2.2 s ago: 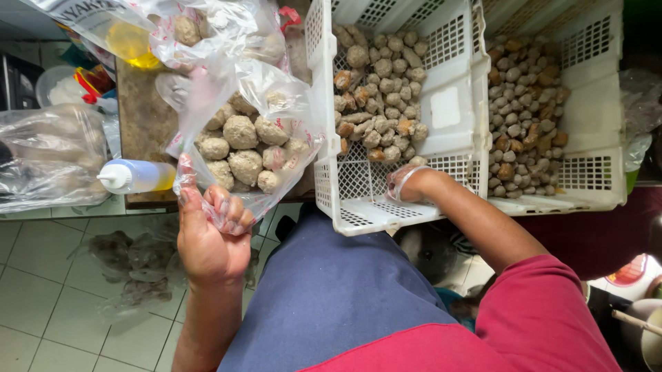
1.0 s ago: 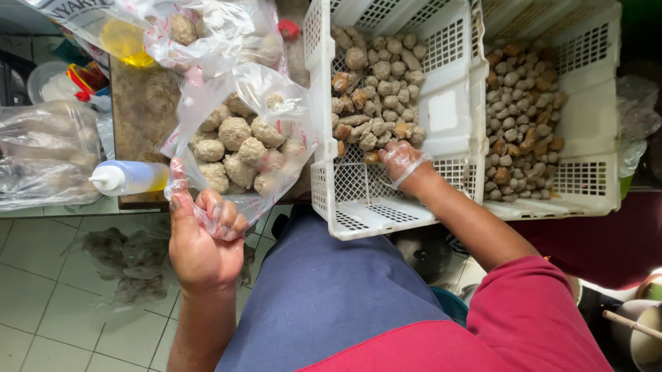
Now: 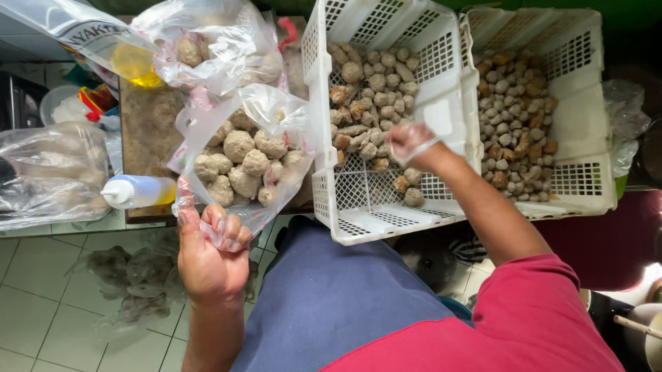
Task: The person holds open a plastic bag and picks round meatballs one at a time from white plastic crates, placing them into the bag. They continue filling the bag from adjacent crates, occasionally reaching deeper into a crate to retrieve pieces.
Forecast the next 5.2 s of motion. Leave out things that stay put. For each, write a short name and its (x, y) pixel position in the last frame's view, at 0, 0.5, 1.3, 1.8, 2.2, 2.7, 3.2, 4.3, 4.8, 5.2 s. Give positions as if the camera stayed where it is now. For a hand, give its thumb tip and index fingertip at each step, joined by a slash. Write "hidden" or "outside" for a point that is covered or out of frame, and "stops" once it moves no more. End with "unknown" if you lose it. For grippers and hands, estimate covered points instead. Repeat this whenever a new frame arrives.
round grey meatball: hidden hidden hidden (383, 158) (268, 179) (237, 173) (237, 173) (237, 173) hidden hidden
right hand: (388, 143)/(389, 146) (376, 165)/(371, 155) (342, 134)/(335, 126) (373, 175)/(375, 164) (268, 202)/(253, 174) (396, 169)/(394, 158) (388, 178)/(386, 169) (339, 79)/(340, 62) (321, 182)/(300, 162) (404, 184)/(395, 176)

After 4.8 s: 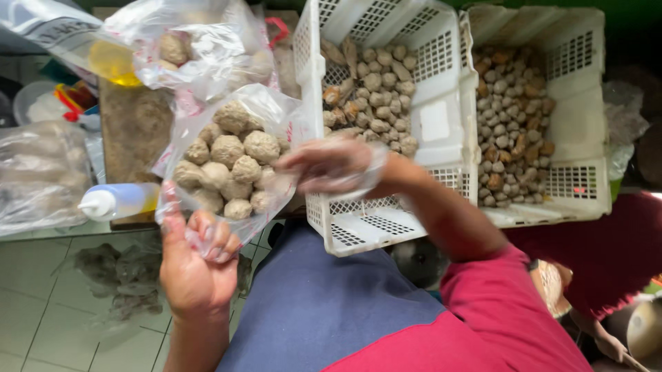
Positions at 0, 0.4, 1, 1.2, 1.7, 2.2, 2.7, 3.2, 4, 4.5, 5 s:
round grey meatball: hidden (399, 169) (241, 196) (227, 205) (227, 205) hidden hidden hidden hidden hidden hidden
round grey meatball: hidden hidden (411, 179) (411, 179) (411, 179) (406, 174) (403, 170) (220, 167) (219, 173) hidden hidden
round grey meatball: hidden hidden (413, 201) (413, 201) (413, 201) (413, 201) (413, 201) (413, 201) (401, 196) (231, 160) hidden
left hand: (164, 218)/(168, 180) (161, 222)/(171, 184) (160, 220)/(167, 184) (153, 224)/(159, 189) (161, 218)/(165, 183) (157, 225)/(164, 188) (158, 223)/(167, 187) (158, 222)/(166, 186) (153, 224)/(161, 188) (169, 210)/(176, 173) (188, 209)/(197, 201)
right hand: (314, 192)/(292, 170) (399, 185)/(390, 176) (249, 225)/(237, 186) (364, 143)/(363, 147) (387, 148)/(386, 134) (336, 174)/(331, 163) (401, 179)/(396, 170) (254, 196)/(242, 159) (387, 206)/(389, 199) (235, 182)/(224, 156) (363, 147)/(364, 134)

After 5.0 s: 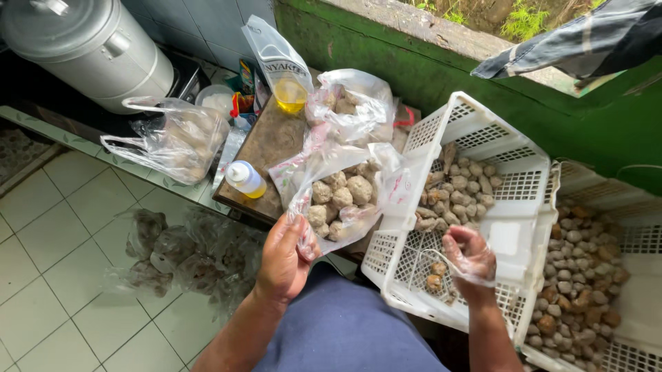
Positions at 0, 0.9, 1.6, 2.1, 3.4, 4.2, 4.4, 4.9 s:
round grey meatball: hidden (432, 283) (364, 168) hidden hidden hidden hidden hidden
left hand: (298, 216)/(306, 214) (287, 212)/(296, 195) (291, 202)/(300, 200) (296, 233)/(295, 196) (291, 229)/(292, 204) (291, 233)/(295, 202) (291, 233)/(294, 200) (288, 234)/(286, 208)
right hand: (441, 237)/(447, 227) (429, 279)/(430, 268) (399, 152)/(392, 157) (455, 204)/(454, 200) (401, 269)/(392, 247) (421, 228)/(423, 209) (475, 266)/(476, 252) (463, 294)/(464, 285)

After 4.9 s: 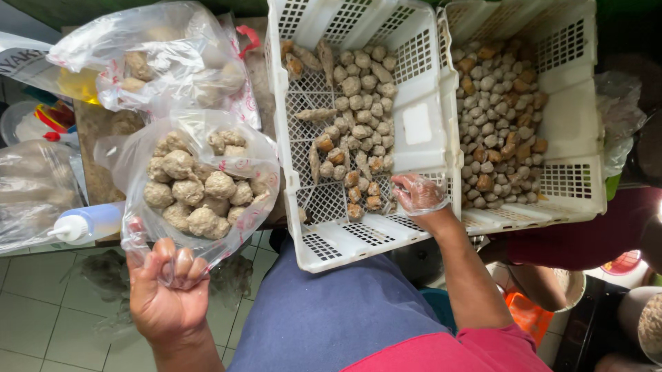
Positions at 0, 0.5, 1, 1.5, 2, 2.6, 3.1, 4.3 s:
clear plastic bag of meatballs: (200, 184) (199, 181) (192, 182) (185, 180) (192, 187) (192, 176) (193, 178) (192, 183)
elongated grey meatball: (363, 165) (363, 163) (315, 175) (230, 197) (242, 180) stops
left hand: (151, 259)/(138, 229) (156, 255)/(138, 225) (162, 254)/(131, 211) (174, 237)/(143, 191) (163, 257)/(134, 207) (165, 239)/(148, 199) (165, 236)/(148, 194) (160, 254)/(145, 206)
right hand: (395, 191)/(394, 180) (369, 176)/(367, 156) (338, 158)/(327, 127) (255, 203)/(232, 198) (360, 128)/(360, 122) (332, 157)/(326, 135) (338, 156)/(331, 139) (360, 119)/(359, 111)

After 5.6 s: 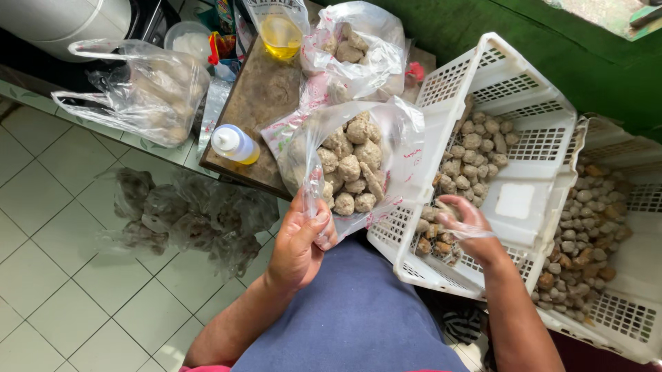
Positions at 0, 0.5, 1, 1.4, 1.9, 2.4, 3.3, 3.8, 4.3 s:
elongated grey meatball: (447, 211) (400, 203) (379, 166) (379, 166) hidden hidden hidden hidden hidden
elongated grey meatball: hidden hidden hidden (464, 143) (356, 170) (334, 176) (334, 176) (334, 176) hidden
elongated grey meatball: (465, 109) (465, 109) (465, 109) (465, 109) (465, 109) (467, 108) (341, 172) (341, 172) hidden
elongated grey meatball: (465, 105) (465, 105) (465, 105) (465, 105) (465, 105) (465, 105) (465, 105) (448, 106) (367, 167)
left hand: (324, 216)/(319, 172) (330, 212)/(328, 167) (322, 210)/(313, 165) (315, 212)/(305, 167) (319, 207)/(306, 161) (310, 210)/(300, 162) (305, 204)/(296, 155) (304, 206)/(295, 157) (301, 201)/(292, 153)
right hand: (438, 216)/(440, 200) (425, 227)/(391, 196) (437, 147)/(439, 129) (450, 137)/(453, 131) (359, 194)/(354, 157) (463, 105)/(470, 91) (480, 98)/(479, 94) (433, 112)/(438, 97) (390, 178)/(370, 159)

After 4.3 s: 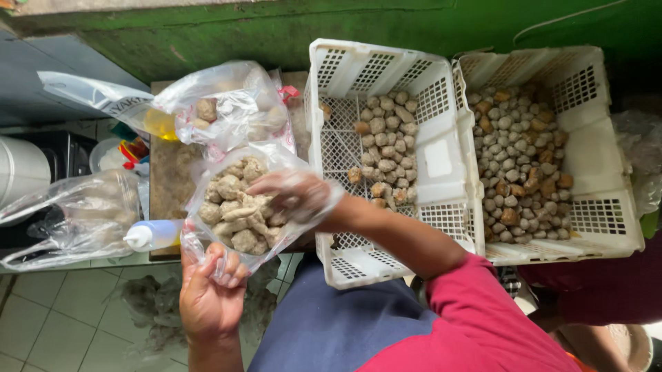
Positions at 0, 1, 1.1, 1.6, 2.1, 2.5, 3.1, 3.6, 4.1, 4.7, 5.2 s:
elongated grey meatball: hidden (315, 191) (266, 204) hidden hidden hidden hidden hidden hidden hidden hidden
small grey meatball piece: hidden hidden hidden hidden hidden (395, 197) (313, 223) hidden hidden hidden hidden
elongated grey meatball: hidden hidden hidden hidden hidden hidden hidden hidden (379, 148) (228, 222) (226, 219)
left hand: (210, 259)/(190, 220) (216, 250)/(197, 213) (216, 251)/(196, 212) (213, 262)/(195, 221) (207, 270)/(187, 232) (211, 268)/(190, 230) (219, 261)/(201, 220) (212, 266)/(194, 225) (211, 264)/(190, 225) (206, 270)/(187, 230) (206, 270)/(186, 237)
right hand: (284, 201)/(256, 194) (322, 202)/(299, 190) (271, 219)/(254, 195) (382, 138)/(383, 132) (393, 198)/(394, 193) (390, 201)/(385, 186) (314, 210)/(309, 199) (381, 153)/(376, 148) (381, 156)/(369, 137) (260, 248)/(243, 228) (380, 136)/(401, 113)

